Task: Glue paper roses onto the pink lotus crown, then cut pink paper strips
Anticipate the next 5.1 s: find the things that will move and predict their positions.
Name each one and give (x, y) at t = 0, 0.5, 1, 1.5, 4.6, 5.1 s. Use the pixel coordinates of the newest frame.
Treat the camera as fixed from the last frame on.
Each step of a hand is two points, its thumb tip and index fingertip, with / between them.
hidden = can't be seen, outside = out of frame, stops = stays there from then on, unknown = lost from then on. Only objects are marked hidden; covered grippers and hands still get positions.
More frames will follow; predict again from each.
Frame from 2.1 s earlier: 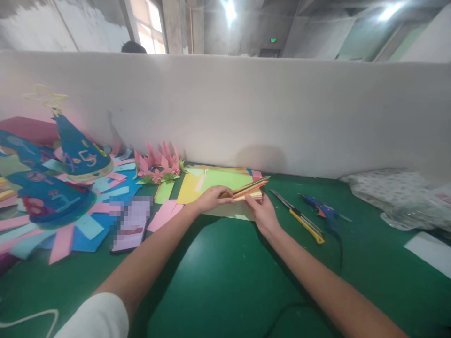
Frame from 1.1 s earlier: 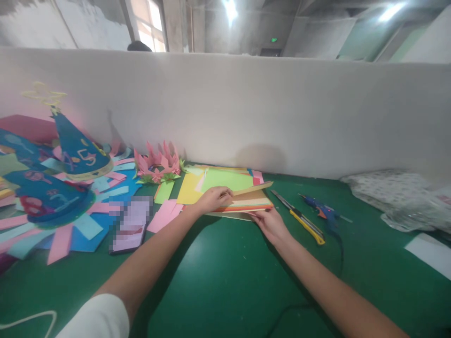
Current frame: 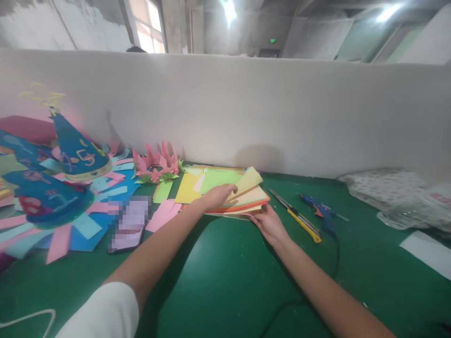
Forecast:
pink paper sheet: hidden hidden hidden hidden (304, 289) (246, 294)
pale green paper sheet: hidden hidden hidden hidden (239, 192) (208, 173)
left hand: (233, 197)/(235, 195) (233, 207)/(236, 192) (253, 208)/(248, 199) (245, 187)/(244, 195) (224, 190)/(222, 178) (196, 155)/(185, 147)
right hand: (252, 215)/(255, 199) (252, 216)/(255, 200) (251, 214)/(253, 199) (252, 215)/(256, 199) (317, 225)/(318, 216) (200, 259)/(197, 252)

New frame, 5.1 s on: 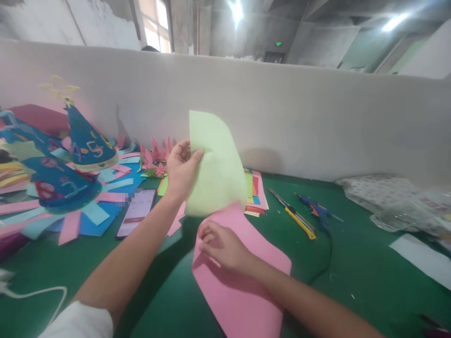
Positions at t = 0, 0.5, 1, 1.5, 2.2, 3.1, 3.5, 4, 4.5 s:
pink paper sheet: (243, 282) (227, 271) (214, 256) (218, 260) stops
pale green paper sheet: (214, 167) (218, 156) (229, 182) (229, 176) stops
stack of colored paper: (252, 193) (252, 193) (252, 193) (252, 193) (222, 188) stops
left hand: (204, 150)/(194, 141) (198, 158)/(197, 154) (210, 179)/(209, 171) (216, 179)/(215, 175) (222, 193)/(231, 193) (233, 197)/(239, 195) (235, 199)/(239, 200) (237, 197)/(242, 189) (238, 197)/(242, 189)
right hand: (203, 245)/(200, 239) (180, 258)/(171, 263) (178, 299)/(167, 293) (236, 193)/(230, 178) (244, 191)/(233, 186) (262, 199)/(259, 204) (259, 190)/(259, 198) (259, 181)/(257, 185) (262, 185)/(256, 188)

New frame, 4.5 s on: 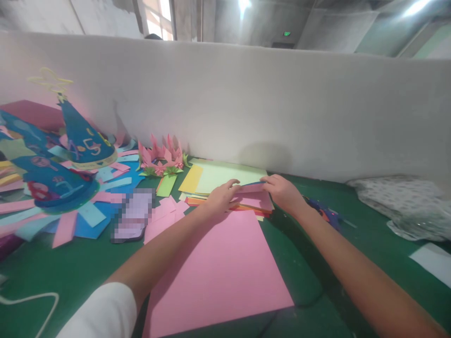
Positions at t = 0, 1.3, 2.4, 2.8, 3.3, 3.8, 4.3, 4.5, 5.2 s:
pink paper sheet: (255, 198) hidden (260, 178) (259, 172) (261, 179) (274, 184) (282, 187) (276, 207) (263, 254)
left hand: (241, 200)/(245, 191) (243, 206)/(248, 195) (246, 203)/(250, 180) unknown
right hand: (268, 187)/(260, 190) (264, 201)/(258, 201) (263, 186)/(256, 185) (262, 181)/(252, 180) (271, 182)/(261, 180) (291, 191)/(279, 186) (340, 183)/(333, 178) (321, 218)/(313, 220) (314, 228)/(288, 221)

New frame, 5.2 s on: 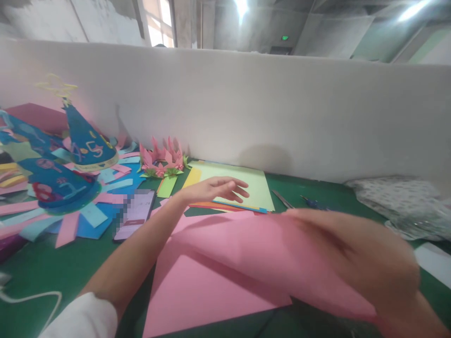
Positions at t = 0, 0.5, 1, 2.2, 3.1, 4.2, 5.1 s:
pink paper sheet: (261, 252) (255, 214) (229, 262) (226, 260) stops
pale green paper sheet: (236, 183) (236, 183) (236, 183) (236, 183) (246, 151) (240, 178) (234, 186)
bunch of green, orange and red paper offcuts: hidden hidden hidden hidden (233, 181) (230, 150) (241, 166)
left hand: (238, 186)/(249, 190) (192, 186)/(204, 194) (218, 321)/(219, 278) (248, 284)/(250, 238) (223, 195)/(222, 180) (211, 162)/(216, 154) (220, 174)/(227, 173)
right hand: (308, 224)/(284, 218) (321, 233)/(315, 232) (263, 217)/(258, 205) (241, 195)/(227, 189) (283, 167)/(269, 148) (295, 195)/(269, 184) (231, 200)/(227, 191)

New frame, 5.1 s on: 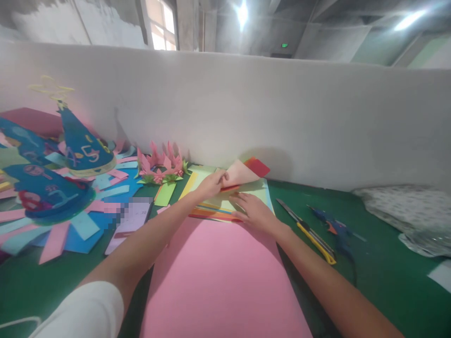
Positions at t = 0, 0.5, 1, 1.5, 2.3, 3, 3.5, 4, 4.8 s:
pink paper sheet: hidden hidden hidden hidden hidden hidden hidden (233, 231) (238, 239)
pink paper sheet: (224, 277) (224, 277) (224, 277) (224, 277) (224, 277) (224, 277) (231, 285) (240, 237) (242, 244)
pale green paper sheet: (236, 194) (200, 185) (200, 185) (200, 185) (200, 185) (200, 185) (200, 185) hidden hidden
bunch of green, orange and red paper offcuts: (243, 173) (241, 188) (240, 182) (230, 187) (236, 185) (208, 179) stops
left hand: (221, 181)/(228, 180) (228, 186)/(230, 190) (241, 206)/(236, 190) (230, 183)/(236, 188) (225, 172)/(230, 176) (241, 289)/(245, 252) outside/(252, 278) outside/(275, 290) (234, 288)/(232, 247)
right hand: (233, 211)/(229, 200) (264, 182)/(257, 188) (263, 184)/(254, 182) (246, 200)/(237, 190) unknown

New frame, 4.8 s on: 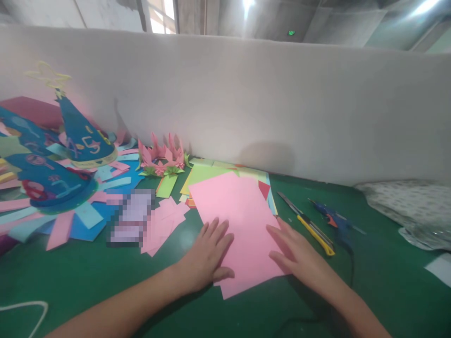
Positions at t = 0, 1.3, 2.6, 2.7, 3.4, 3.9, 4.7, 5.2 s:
pink paper sheet: (240, 230) (227, 195) stops
pink paper sheet: (243, 235) (257, 270) (249, 267) (250, 267) (251, 269) (253, 268) (247, 250) (242, 246)
left hand: (234, 276)/(234, 238) (218, 218)/(220, 213) (241, 249)/(240, 221) (242, 249)/(240, 220) (253, 248)/(245, 218) (253, 246)/(242, 218) (238, 221)/(223, 199) (233, 217)/(221, 228)
right hand: (273, 251)/(268, 227) (300, 219)/(284, 215) (256, 221)/(258, 224) (255, 219)/(257, 222) (258, 223)/(249, 211) (279, 217)/(289, 222) (267, 220)/(270, 200) (258, 225)/(254, 212)

